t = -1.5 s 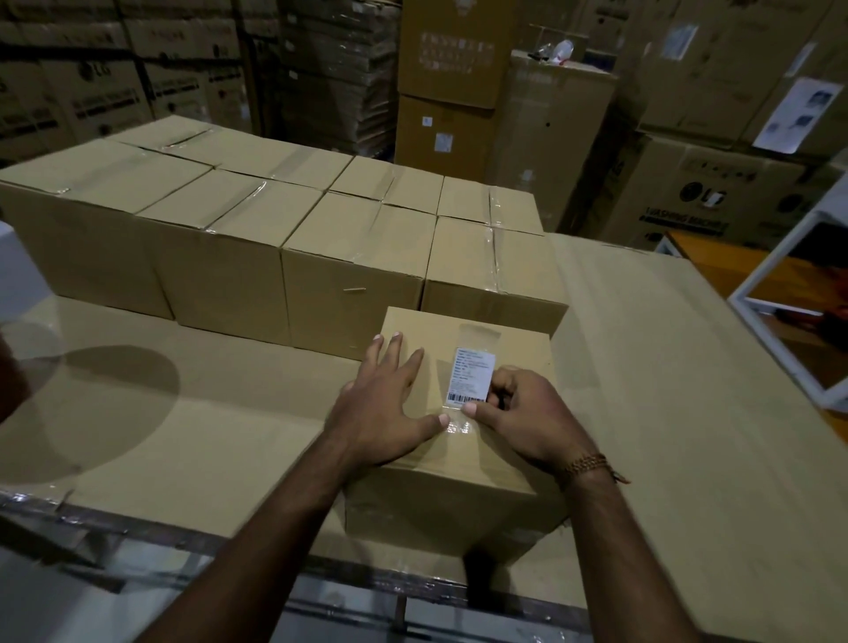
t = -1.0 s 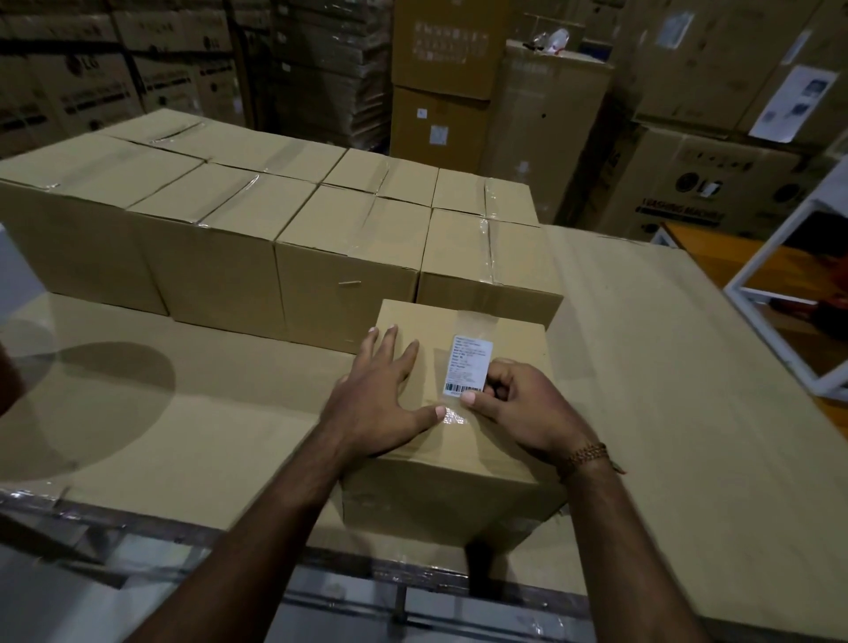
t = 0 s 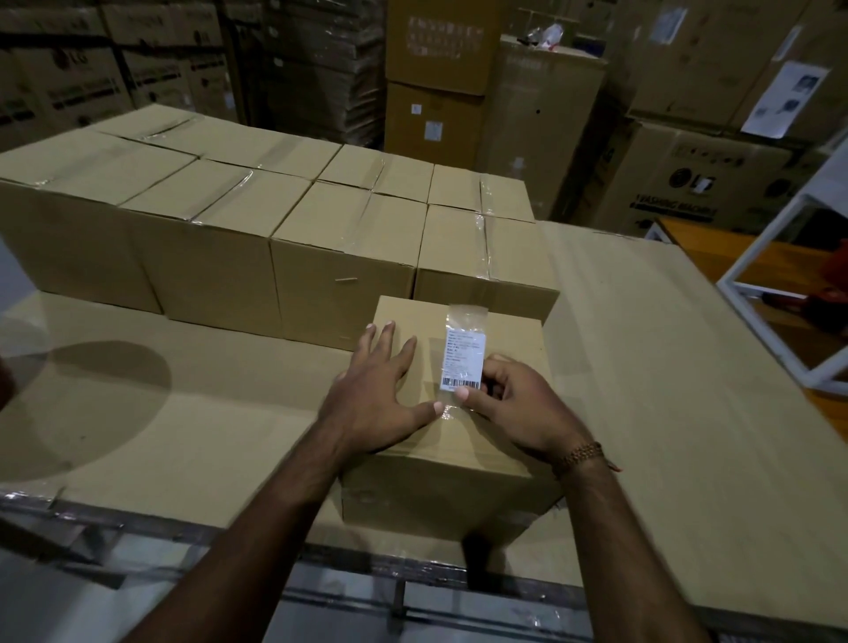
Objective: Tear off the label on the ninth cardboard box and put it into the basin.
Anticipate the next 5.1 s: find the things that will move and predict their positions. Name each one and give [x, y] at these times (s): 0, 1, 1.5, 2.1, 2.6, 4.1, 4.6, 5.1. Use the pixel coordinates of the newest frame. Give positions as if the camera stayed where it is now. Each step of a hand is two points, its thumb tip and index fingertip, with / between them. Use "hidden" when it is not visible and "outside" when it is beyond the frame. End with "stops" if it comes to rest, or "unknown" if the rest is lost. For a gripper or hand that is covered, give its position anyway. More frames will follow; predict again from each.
white barcode label with clear tape: [462, 359] [467, 362] [465, 359] [466, 359] [479, 340] outside outside outside
left hand: [444, 402]/[412, 329] [440, 397]/[415, 329] [425, 383]/[414, 328] [424, 384]/[411, 329] [417, 380]/[408, 329] outside outside outside
right hand: [455, 388]/[451, 371] [462, 390]/[456, 366] [462, 391]/[453, 365] [460, 387]/[452, 364] [472, 370]/[464, 345] outside outside outside

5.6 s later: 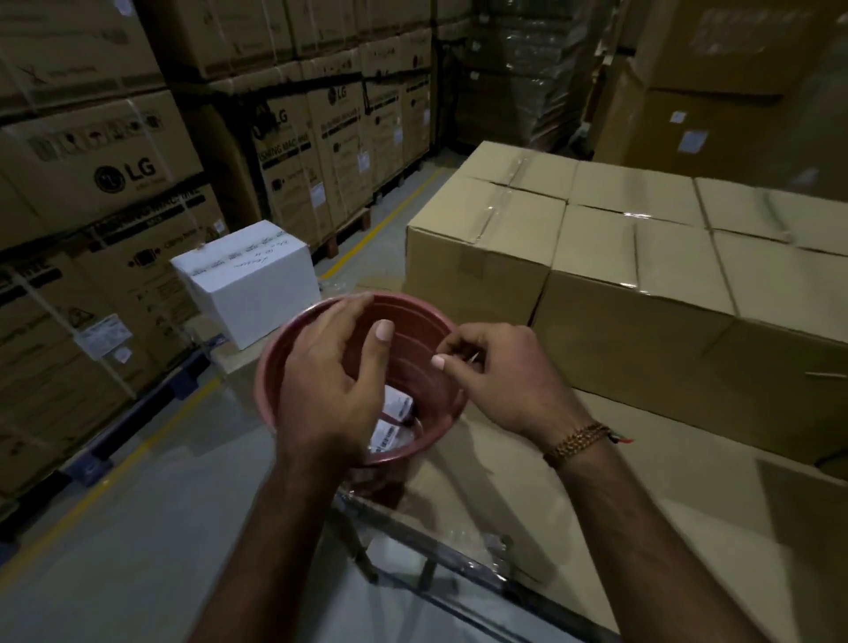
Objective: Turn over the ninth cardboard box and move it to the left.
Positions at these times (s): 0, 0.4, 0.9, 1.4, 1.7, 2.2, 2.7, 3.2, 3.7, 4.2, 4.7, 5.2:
left hand: [377, 320]/[372, 298] [779, 408]/[733, 357] outside outside outside outside outside outside outside outside outside outside
right hand: [435, 357]/[442, 359] [777, 442]/[776, 449] outside outside outside outside unknown

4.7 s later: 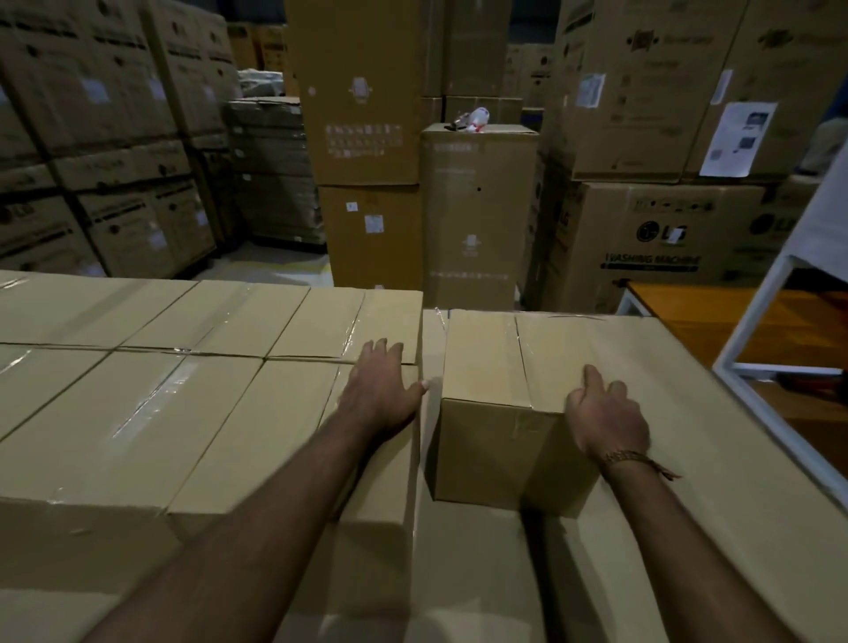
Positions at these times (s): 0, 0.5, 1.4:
small taped cardboard box: [517, 404] [492, 377] [485, 374]
right hand: [582, 384]/[596, 364] [546, 352]/[556, 338] [539, 348]/[550, 335]

